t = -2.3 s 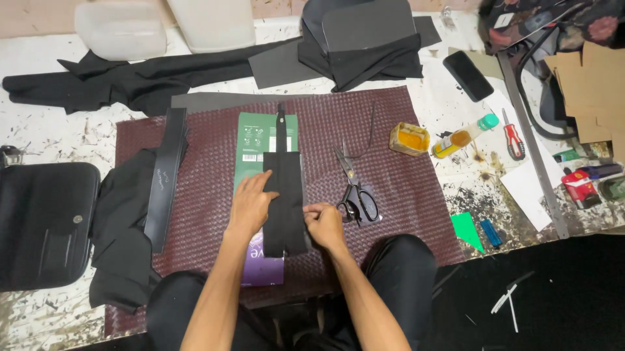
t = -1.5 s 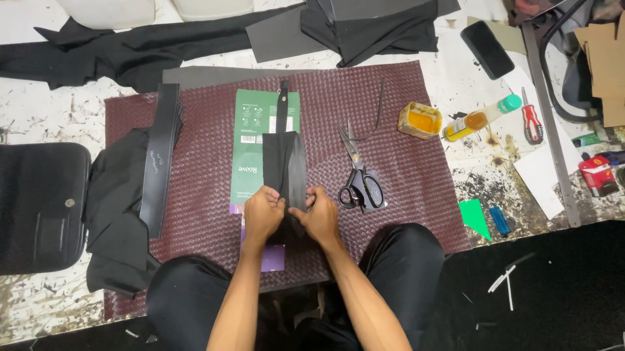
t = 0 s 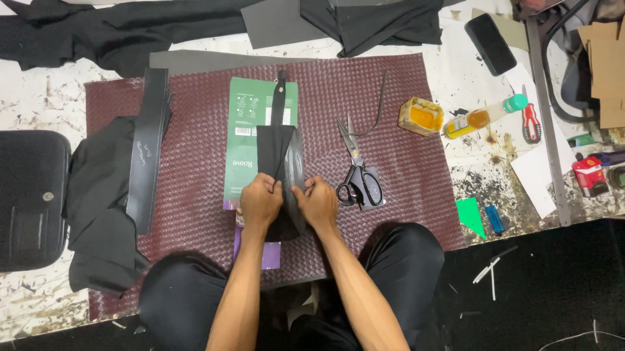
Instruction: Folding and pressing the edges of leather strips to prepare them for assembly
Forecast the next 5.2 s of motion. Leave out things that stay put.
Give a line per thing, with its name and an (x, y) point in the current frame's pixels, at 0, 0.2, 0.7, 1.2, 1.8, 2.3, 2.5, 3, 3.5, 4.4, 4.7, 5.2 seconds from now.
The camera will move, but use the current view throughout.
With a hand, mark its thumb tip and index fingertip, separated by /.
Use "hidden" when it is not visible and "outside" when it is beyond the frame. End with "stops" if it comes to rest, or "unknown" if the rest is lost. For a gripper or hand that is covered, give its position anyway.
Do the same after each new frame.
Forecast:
left hand: (278, 185)/(272, 188) (279, 185)/(272, 187) (281, 186)/(272, 187) (277, 207)/(273, 198) (280, 216)/(277, 207) (278, 218)/(276, 207) (282, 225)/(275, 216) (283, 226)/(285, 221) (285, 230)/(283, 218) (288, 232)/(283, 215) stops
right hand: (293, 189)/(307, 189) (294, 190)/(307, 189) (294, 196)/(307, 193) (296, 207)/(306, 200) (296, 220)/(306, 211) (296, 219)/(305, 212) (299, 217)/(305, 214) (299, 217)/(305, 211) (294, 221)/(303, 211) (295, 213)/(303, 208) (299, 210)/(303, 207) (295, 215)/(304, 205)

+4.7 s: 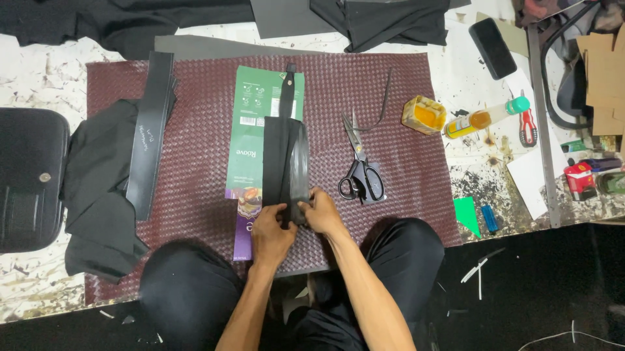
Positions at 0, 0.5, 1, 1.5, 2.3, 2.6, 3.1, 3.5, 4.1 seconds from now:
left hand: (289, 227)/(286, 209) (290, 229)/(286, 207) (288, 228)/(286, 206) (297, 235)/(287, 201) (283, 236)/(283, 202) (284, 219)/(281, 202) (285, 216)/(278, 201) (281, 214)/(277, 200) (286, 214)/(276, 200)
right hand: (301, 205)/(305, 203) (297, 210)/(306, 201) (297, 204)/(303, 198) (290, 224)/(301, 208) (292, 210)/(298, 202) (295, 205)/(300, 206) (297, 198)/(300, 205) (297, 194)/(301, 203) (296, 181)/(310, 179)

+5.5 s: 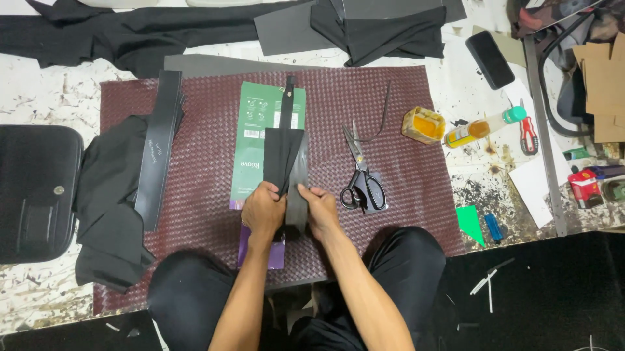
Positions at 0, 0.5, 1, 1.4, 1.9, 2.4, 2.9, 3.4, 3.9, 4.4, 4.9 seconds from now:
left hand: (285, 198)/(277, 195) (276, 195)/(274, 196) (276, 196)/(272, 194) (277, 195)/(273, 194) (277, 197)/(274, 193) (286, 185)/(278, 187) (286, 194)/(276, 189) (278, 196)/(280, 187) (284, 193)/(279, 189) (286, 195)/(277, 187) (277, 210)/(271, 203)
right hand: (299, 185)/(309, 188) (299, 185)/(298, 188) (300, 194)/(302, 200) (298, 194)/(301, 202) (300, 191)/(300, 200) (297, 195)/(300, 203) (295, 201)/(303, 207) (295, 202)/(304, 208) (294, 204)/(304, 210) (293, 214)/(303, 220) (297, 213)/(303, 217)

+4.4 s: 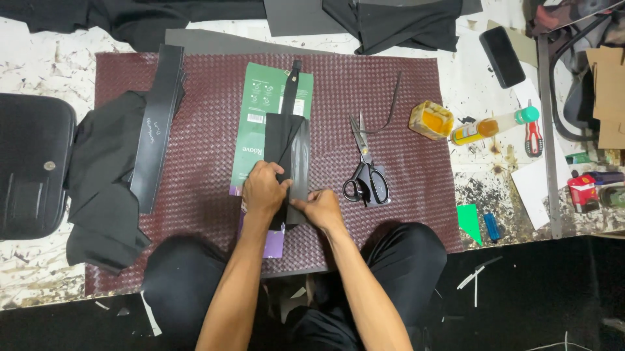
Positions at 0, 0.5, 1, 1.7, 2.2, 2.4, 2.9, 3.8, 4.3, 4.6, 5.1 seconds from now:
left hand: (289, 184)/(280, 175) (279, 199)/(273, 191) (277, 201)/(278, 198) (290, 195)/(287, 193) (279, 203)/(270, 193) (287, 199)/(275, 191) (281, 200)/(285, 198) (280, 194)/(270, 189) (281, 195)/(271, 191) (284, 189)/(271, 188) (287, 190)/(273, 189)
right hand: (295, 204)/(305, 210) (299, 203)/(305, 207) (295, 205)/(303, 209) (295, 211)/(302, 210) (294, 203)/(300, 199) (297, 203)/(302, 198) (297, 201)/(301, 197) (297, 195)/(303, 199) (295, 195)/(302, 201) (290, 203)/(302, 204) (294, 199)/(302, 193)

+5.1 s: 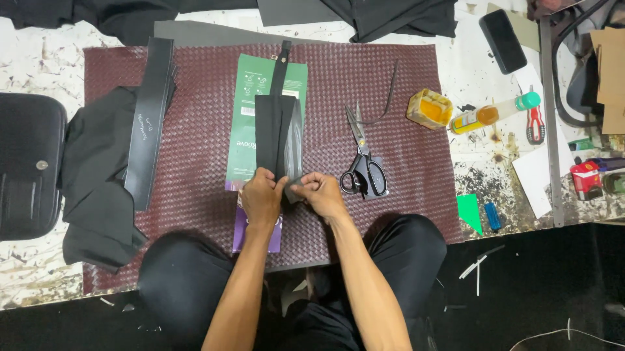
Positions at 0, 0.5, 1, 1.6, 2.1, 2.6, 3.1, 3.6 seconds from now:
left hand: (285, 181)/(271, 181) (280, 199)/(275, 186) stops
right hand: (293, 190)/(301, 184) (297, 194)/(305, 189) (295, 196)/(307, 184) (292, 196)/(306, 185) (291, 196)/(309, 186) (289, 198)/(307, 184) (294, 198)/(308, 184) (295, 204)/(309, 188)

